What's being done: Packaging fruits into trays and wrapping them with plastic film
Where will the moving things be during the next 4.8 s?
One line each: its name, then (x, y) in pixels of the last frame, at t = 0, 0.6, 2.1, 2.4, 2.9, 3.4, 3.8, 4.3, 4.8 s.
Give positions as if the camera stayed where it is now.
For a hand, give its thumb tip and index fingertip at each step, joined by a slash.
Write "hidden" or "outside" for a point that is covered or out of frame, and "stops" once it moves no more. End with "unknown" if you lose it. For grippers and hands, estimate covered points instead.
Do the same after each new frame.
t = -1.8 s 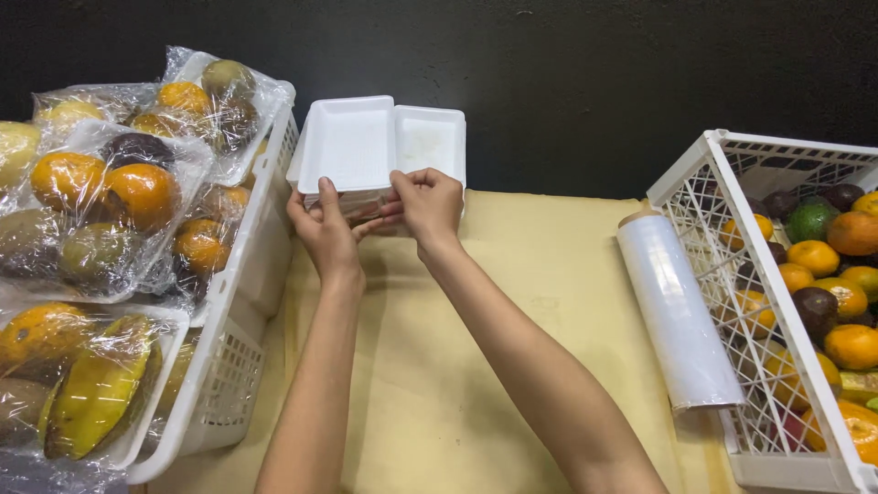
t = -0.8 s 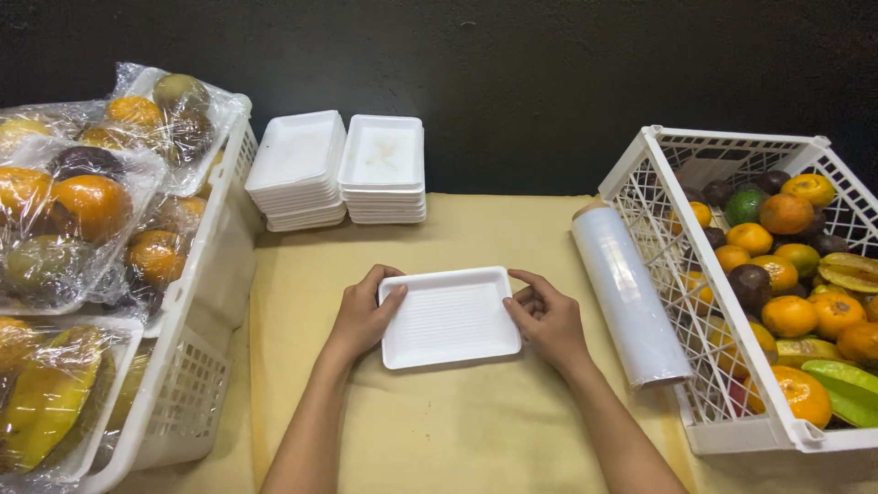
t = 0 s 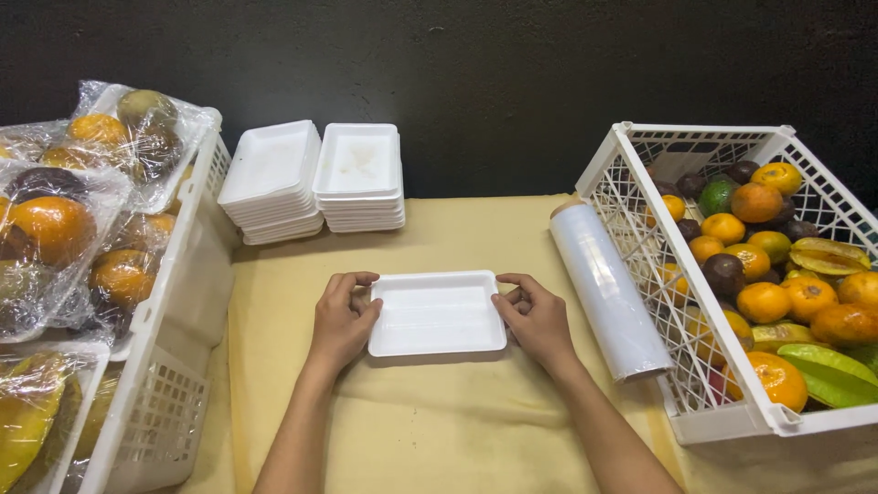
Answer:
orange with a brown patch: (672, 280) (672, 280) (677, 280) (714, 221) (595, 250) (409, 275) (390, 290) (396, 296) (395, 297)
left hand: (375, 305)/(375, 282) (377, 303)/(376, 285) (520, 299)/(519, 273) (581, 297)/(580, 262) (593, 288)/(576, 207) (410, 304)/(396, 246) (391, 314)/(381, 270) (398, 325)/(388, 276) (388, 305)/(376, 261)
right hand: (501, 298)/(501, 281) (509, 294)/(504, 283) (684, 298)/(664, 248) (724, 247)/(725, 191) (604, 298)/(615, 208) (413, 311)/(418, 243) (398, 313)/(399, 267) (419, 313)/(417, 256) (761, 170)/(767, 131)

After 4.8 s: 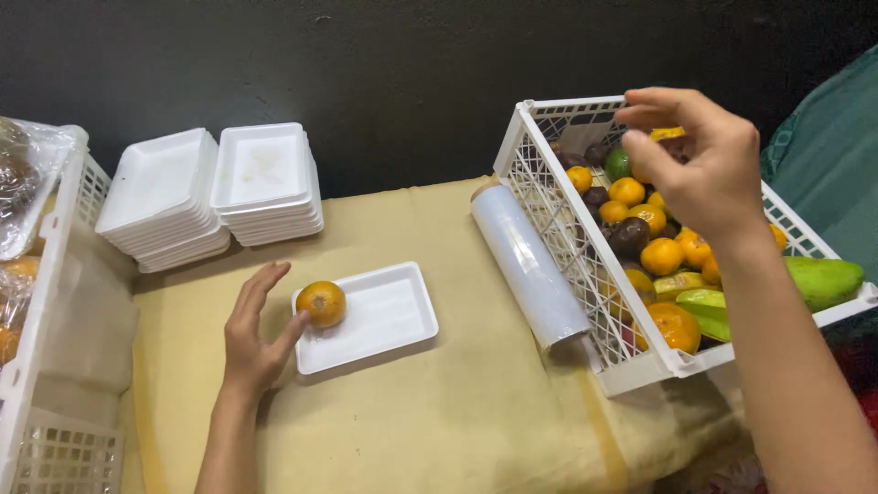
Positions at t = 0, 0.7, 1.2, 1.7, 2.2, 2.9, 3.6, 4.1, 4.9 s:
small yellow-orange tangerine: (578, 178) (578, 178) (562, 167) (426, 277) (324, 326) (322, 343) stops
left hand: (306, 312)/(286, 269) (462, 319)/(471, 289) (487, 251)/(470, 195) (419, 313)/(411, 246) (305, 332)/(301, 288) (322, 373)/(316, 323) (325, 379)/(306, 317) (311, 361)/(294, 304) (558, 285)/(554, 215)
right hand: (630, 135)/(630, 98) (574, 191)/(590, 184) (566, 196)/(571, 145) (439, 312)/(436, 238) (336, 350)/(320, 304) (339, 359)/(325, 322) (344, 358)/(333, 321) (381, 349)/(370, 317) (653, 264)/(656, 198)

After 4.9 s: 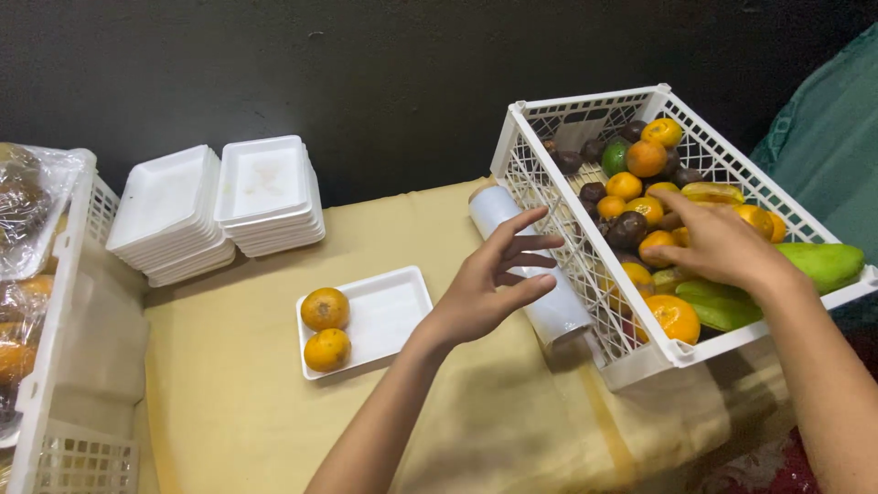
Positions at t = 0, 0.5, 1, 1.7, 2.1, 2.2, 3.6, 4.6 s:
bright orange tangerine: (658, 248) (663, 230) (552, 247) (370, 287) (362, 297) stops
large greenish orange: (628, 283) (628, 283) (628, 283) (628, 283) (628, 283) (628, 283) (625, 284) (559, 267)
left hand: (549, 279)/(544, 212) (576, 270)/(574, 223) (551, 272)/(542, 215) (333, 303)/(335, 272) (332, 312)/(328, 287) (333, 312)/(327, 286) (575, 291)/(577, 232) (546, 258)/(550, 272)
right hand: (649, 256)/(648, 191) (660, 248)/(658, 176) (555, 280)/(560, 215) (374, 313)/(368, 264) (370, 320)/(358, 279) (372, 320)/(358, 279) (634, 290)/(616, 246) (568, 276)/(562, 224)

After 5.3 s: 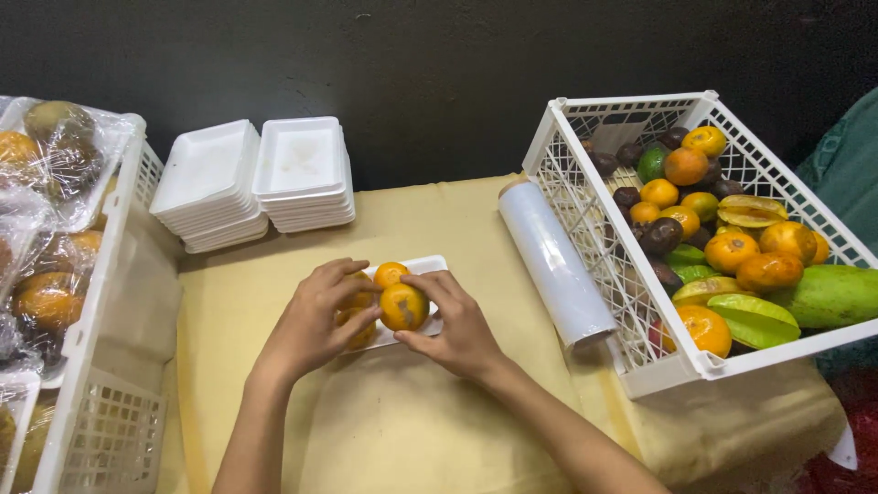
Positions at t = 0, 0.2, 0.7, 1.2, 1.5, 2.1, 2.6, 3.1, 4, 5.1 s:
small dark avocado: (665, 276) (665, 276) (665, 276) (665, 276) (665, 276) (665, 276) (669, 270) (679, 258) (676, 248) (432, 290)
left hand: (377, 310)/(375, 290) (365, 330)/(366, 312) (367, 329)/(366, 311) (373, 320)/(370, 302) (421, 305)/(426, 287) (580, 297)/(590, 280) (618, 312)/(627, 285) (602, 305)/(611, 282) (599, 303)/(606, 269) (400, 324)/(394, 273)
right hand: (395, 338)/(400, 277) (391, 341)/(393, 284) (399, 343)/(396, 294) (420, 328)/(415, 284) (494, 322)/(484, 291) (714, 261)/(716, 222) (670, 292)/(676, 264) (709, 253)/(712, 246) (697, 248)/(692, 233) (440, 307)/(437, 273)

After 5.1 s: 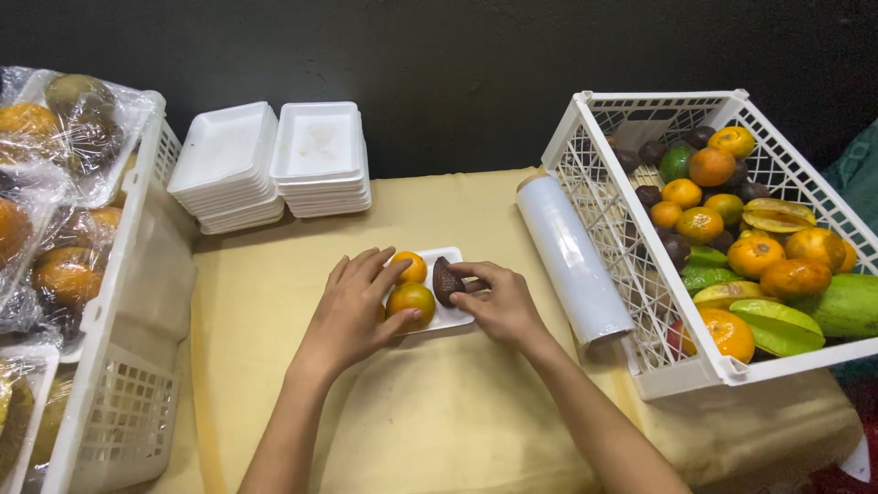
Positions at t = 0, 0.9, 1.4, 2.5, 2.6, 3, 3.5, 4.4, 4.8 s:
roll of plastic film: (572, 258) (572, 258) (548, 262) (489, 223) (492, 234) (495, 243) stops
left hand: (414, 314)/(409, 262) (413, 318)/(406, 269) (534, 293)/(509, 254) (482, 251)/(463, 211) (476, 252)/(465, 221) (472, 258)/(461, 230) (472, 268)/(467, 251) (455, 261)/(456, 267) (452, 258)/(445, 255)
right hand: (453, 298)/(452, 265) (514, 265)/(518, 227) (567, 244)/(571, 225) (508, 250)/(505, 193) (519, 252)/(517, 196) (518, 274)/(530, 207) (518, 285)/(537, 216) (509, 287)/(535, 225) (511, 285)/(538, 221)

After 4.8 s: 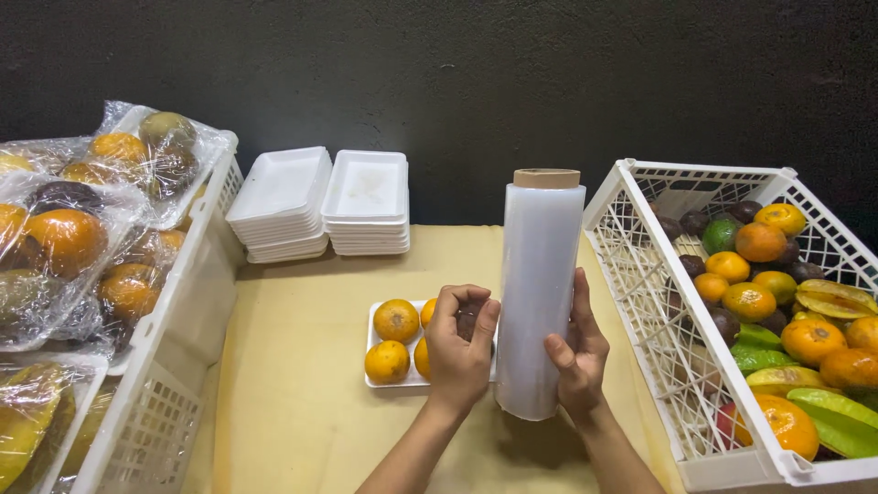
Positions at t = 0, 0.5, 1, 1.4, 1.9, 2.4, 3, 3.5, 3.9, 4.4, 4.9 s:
roll of plastic film: (538, 296) (531, 298) (528, 299) (535, 299) (524, 298) (533, 296) (542, 291) (544, 287) (555, 282) (574, 272) (585, 269)
left hand: (493, 303)/(486, 299) (483, 303)/(486, 312) (492, 303)/(487, 281) (498, 309)/(500, 295) (487, 282)/(482, 266) (490, 266)/(490, 274) (488, 265)/(492, 272) (510, 268)/(504, 278) (542, 308)/(526, 297) (548, 296)/(538, 304) (554, 332)/(546, 321)
right hand: (551, 336)/(581, 274) (545, 342)/(574, 281) (541, 346)/(572, 283) (544, 345)/(576, 283) (538, 350)/(568, 287) (544, 347)/(580, 287) (549, 340)/(588, 281) (543, 335)/(587, 272) (550, 330)/(598, 269) (561, 314)/(615, 248) (575, 308)/(628, 246)

